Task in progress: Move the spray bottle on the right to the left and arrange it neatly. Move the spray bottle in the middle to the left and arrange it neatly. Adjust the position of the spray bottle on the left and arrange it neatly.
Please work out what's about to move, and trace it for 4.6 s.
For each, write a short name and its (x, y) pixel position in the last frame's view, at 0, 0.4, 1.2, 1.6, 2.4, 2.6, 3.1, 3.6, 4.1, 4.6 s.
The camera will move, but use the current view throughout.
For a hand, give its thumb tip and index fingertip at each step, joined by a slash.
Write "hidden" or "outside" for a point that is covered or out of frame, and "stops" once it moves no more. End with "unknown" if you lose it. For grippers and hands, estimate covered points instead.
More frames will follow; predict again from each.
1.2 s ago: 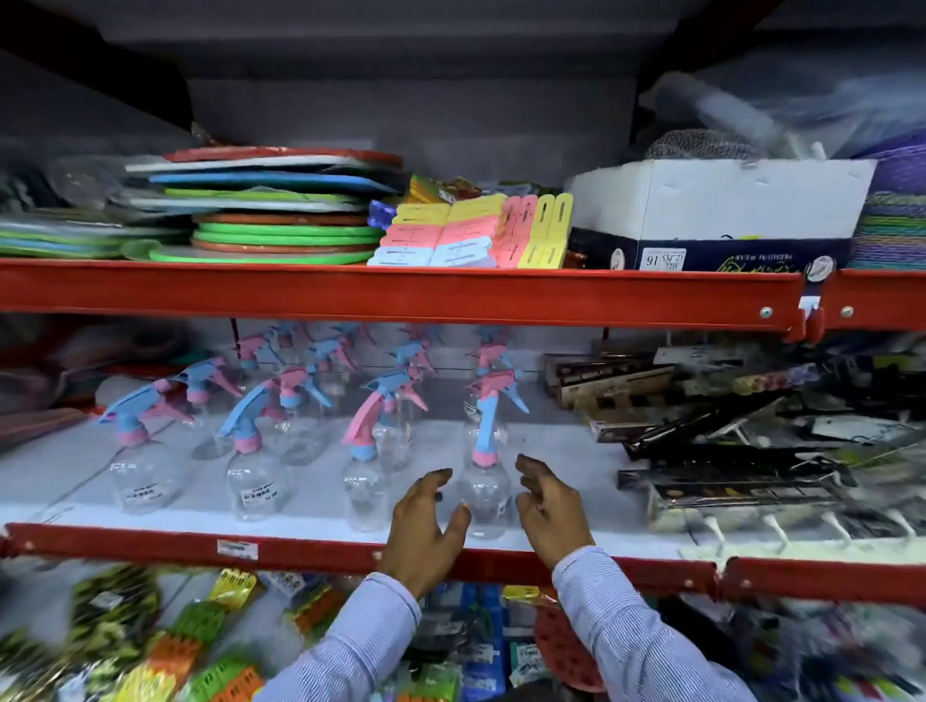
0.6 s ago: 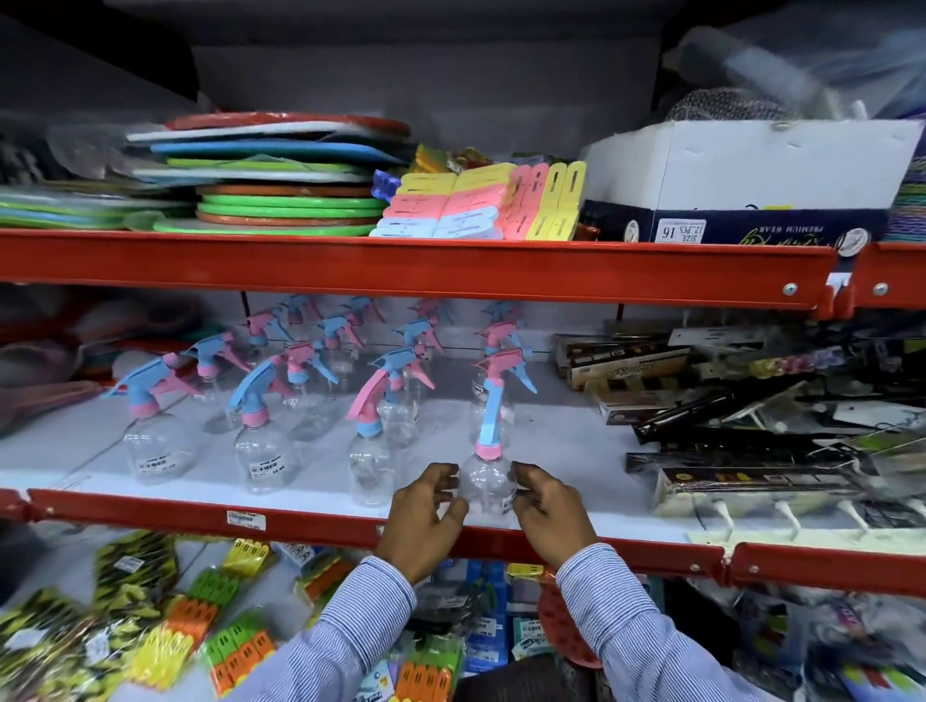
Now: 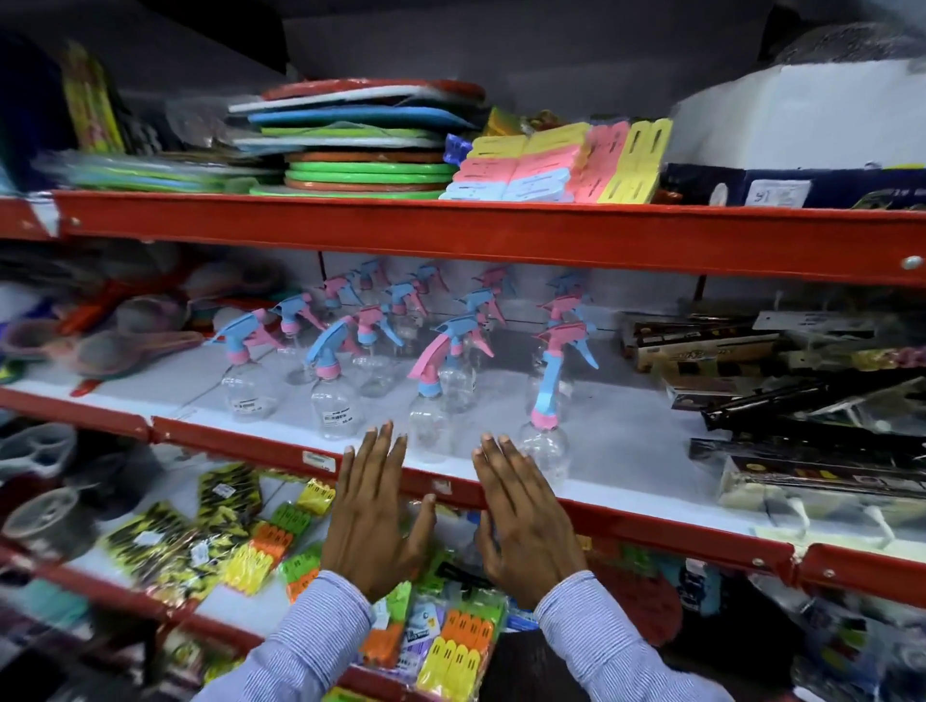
clear labelled spray bottle with blue head: (331, 382) (331, 382) (331, 382) (331, 382) (318, 381) (314, 385) (313, 395) stops
left hand: (429, 496)/(403, 437) (403, 455)/(382, 407) (390, 461)/(395, 414) (342, 479)/(333, 418) (300, 427)/(310, 393) (293, 432)/(307, 399) (264, 440)/(269, 395) (208, 420)/(196, 378) (203, 411)/(211, 376) (189, 419)/(194, 383)
right hand: (483, 520)/(479, 451) (432, 450)/(463, 408) (433, 469)/(459, 424) (387, 487)/(405, 427) (335, 431)/(349, 400) (333, 437)/(343, 405) (315, 447)/(342, 402) (229, 425)/(254, 384) (242, 418)/(263, 386) (233, 420)/(263, 385)

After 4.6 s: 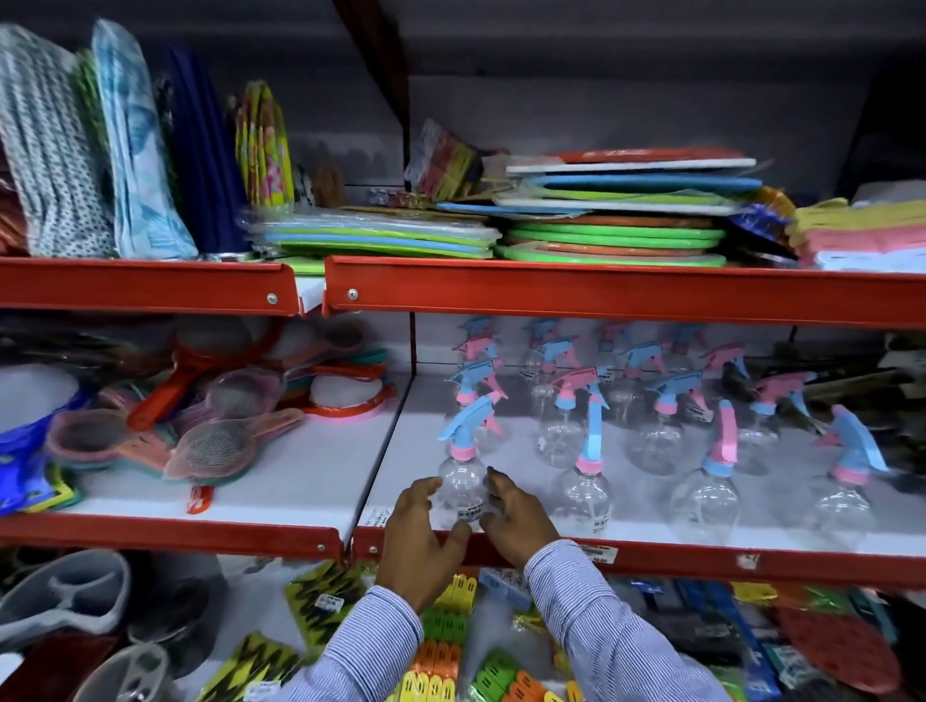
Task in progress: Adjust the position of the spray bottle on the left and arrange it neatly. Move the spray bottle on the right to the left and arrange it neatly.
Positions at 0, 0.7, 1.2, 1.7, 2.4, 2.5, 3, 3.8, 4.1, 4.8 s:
left hand: (464, 524)/(444, 477) (463, 515)/(449, 471) (479, 522)/(480, 496) (587, 528)/(569, 501) (592, 519)/(578, 469) (592, 520)/(577, 467) (592, 525)/(561, 465) (729, 531)/(711, 500) (726, 523)/(697, 486) (717, 525)/(684, 471)
right hand: (484, 517)/(489, 469) (492, 530)/(490, 484) (594, 546)/(574, 523) (613, 522)/(594, 474) (619, 521)/(607, 493) (618, 519)/(607, 493) (650, 533)/(632, 496) (741, 524)/(709, 471) (748, 528)/(716, 487) (770, 539)/(746, 492)

